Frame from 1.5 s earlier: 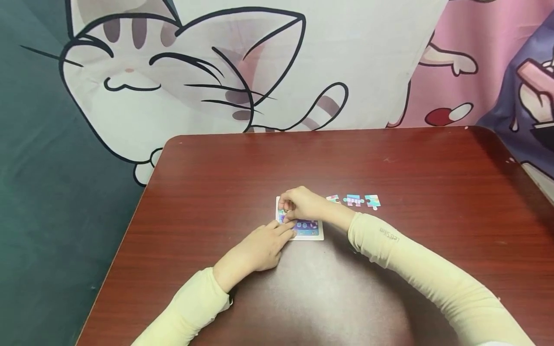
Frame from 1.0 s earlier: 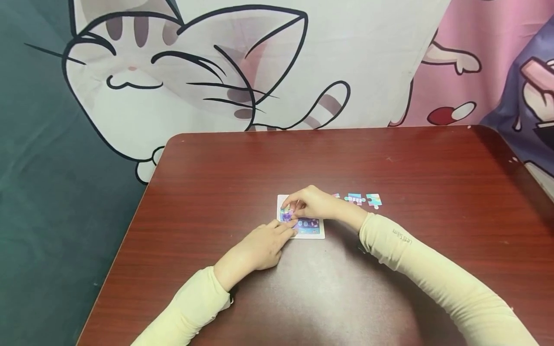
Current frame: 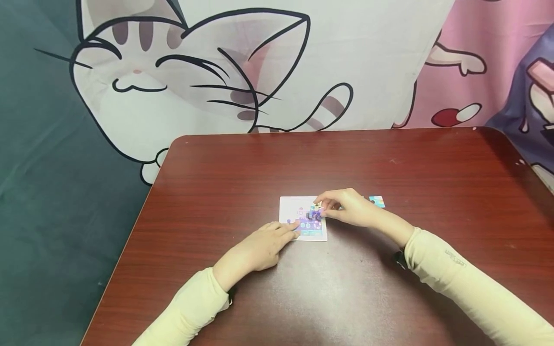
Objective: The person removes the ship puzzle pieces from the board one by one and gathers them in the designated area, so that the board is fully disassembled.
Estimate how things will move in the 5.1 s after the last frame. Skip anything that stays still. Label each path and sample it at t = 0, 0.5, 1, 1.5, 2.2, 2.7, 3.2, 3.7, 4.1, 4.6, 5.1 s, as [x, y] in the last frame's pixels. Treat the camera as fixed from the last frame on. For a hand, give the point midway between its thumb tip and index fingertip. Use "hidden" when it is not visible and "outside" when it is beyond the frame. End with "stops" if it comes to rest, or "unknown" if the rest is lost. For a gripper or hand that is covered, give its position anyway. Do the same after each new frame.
blue and purple edge puzzle piece: [315, 212] [334, 215] [345, 221] [344, 219] [344, 220] stops
right hand: [318, 210] [338, 213] [349, 219] [347, 219] [347, 219] [346, 219] [347, 220] [345, 220] [340, 219] [326, 215] [307, 214]

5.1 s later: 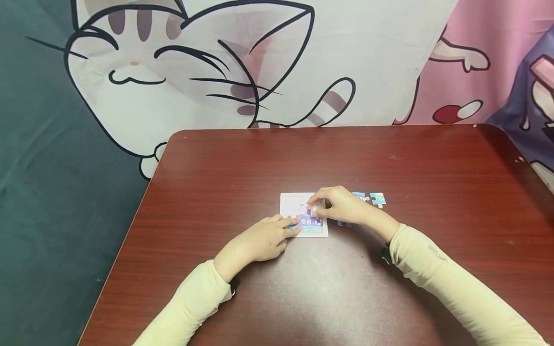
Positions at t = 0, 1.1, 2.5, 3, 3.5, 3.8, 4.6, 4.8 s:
pink and purple puzzle piece: [303, 212] [305, 212] [305, 212] [307, 210] [307, 211] [306, 211] [317, 209] [322, 212]
left hand: [294, 236] [299, 235] [308, 235] stops
right hand: [309, 210] [301, 210] [303, 210] [303, 209] [304, 211] [304, 212] [314, 203] [320, 206]

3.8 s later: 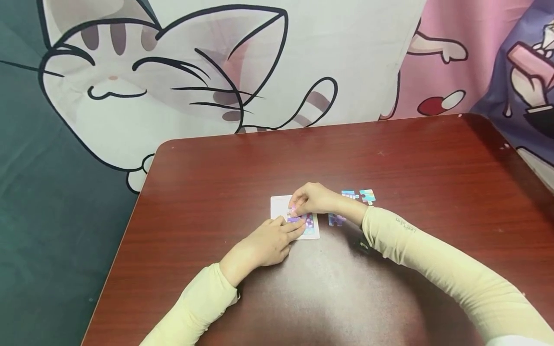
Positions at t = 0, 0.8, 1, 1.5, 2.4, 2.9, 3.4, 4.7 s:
pink and purple puzzle piece: [294, 213] [304, 211] [309, 213] [337, 216] [356, 217] [356, 217] [357, 218] [357, 226]
right hand: [293, 214] [302, 205] [308, 208] [335, 211] [356, 212] [355, 212] [354, 210] [341, 208]

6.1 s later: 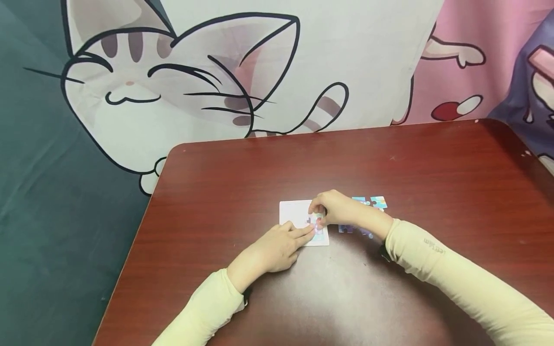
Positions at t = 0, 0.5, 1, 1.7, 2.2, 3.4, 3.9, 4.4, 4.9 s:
purple and white edge puzzle piece: [315, 220] [315, 222] [314, 222] [315, 222] [315, 222] [360, 219] [378, 223] [394, 226] [392, 225]
left hand: [307, 243] [306, 254] stops
right hand: [314, 222] [316, 224] [316, 223] [316, 222] [314, 221] [364, 218] [381, 221] [398, 224] [396, 223]

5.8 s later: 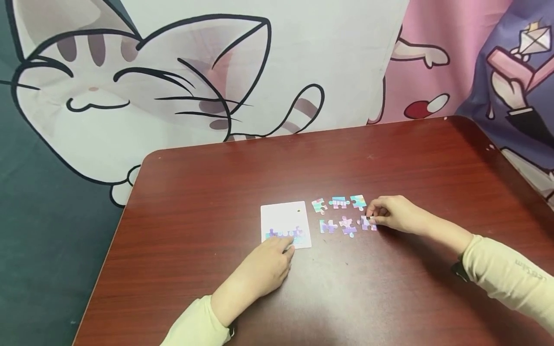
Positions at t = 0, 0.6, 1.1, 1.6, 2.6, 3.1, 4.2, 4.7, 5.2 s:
blue corner puzzle piece: [272, 235] [272, 235] [272, 235] [272, 235] [272, 235] [271, 236] [277, 230] [298, 230] [321, 237]
right hand: [372, 221] [372, 220] [357, 215] [322, 215] [273, 231] [272, 237] [275, 226] [298, 227] [324, 236]

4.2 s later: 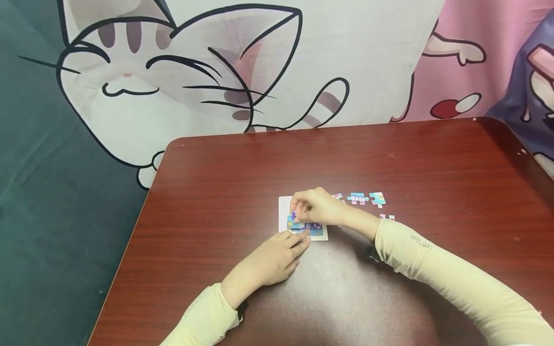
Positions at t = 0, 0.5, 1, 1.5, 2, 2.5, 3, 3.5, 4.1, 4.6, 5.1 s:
blue corner puzzle piece: [295, 221] [316, 223] [338, 232] [351, 239] stops
right hand: [293, 218] [316, 220] [341, 231] [352, 238] [351, 238] [342, 232] [323, 224] [299, 222] [294, 227] stops

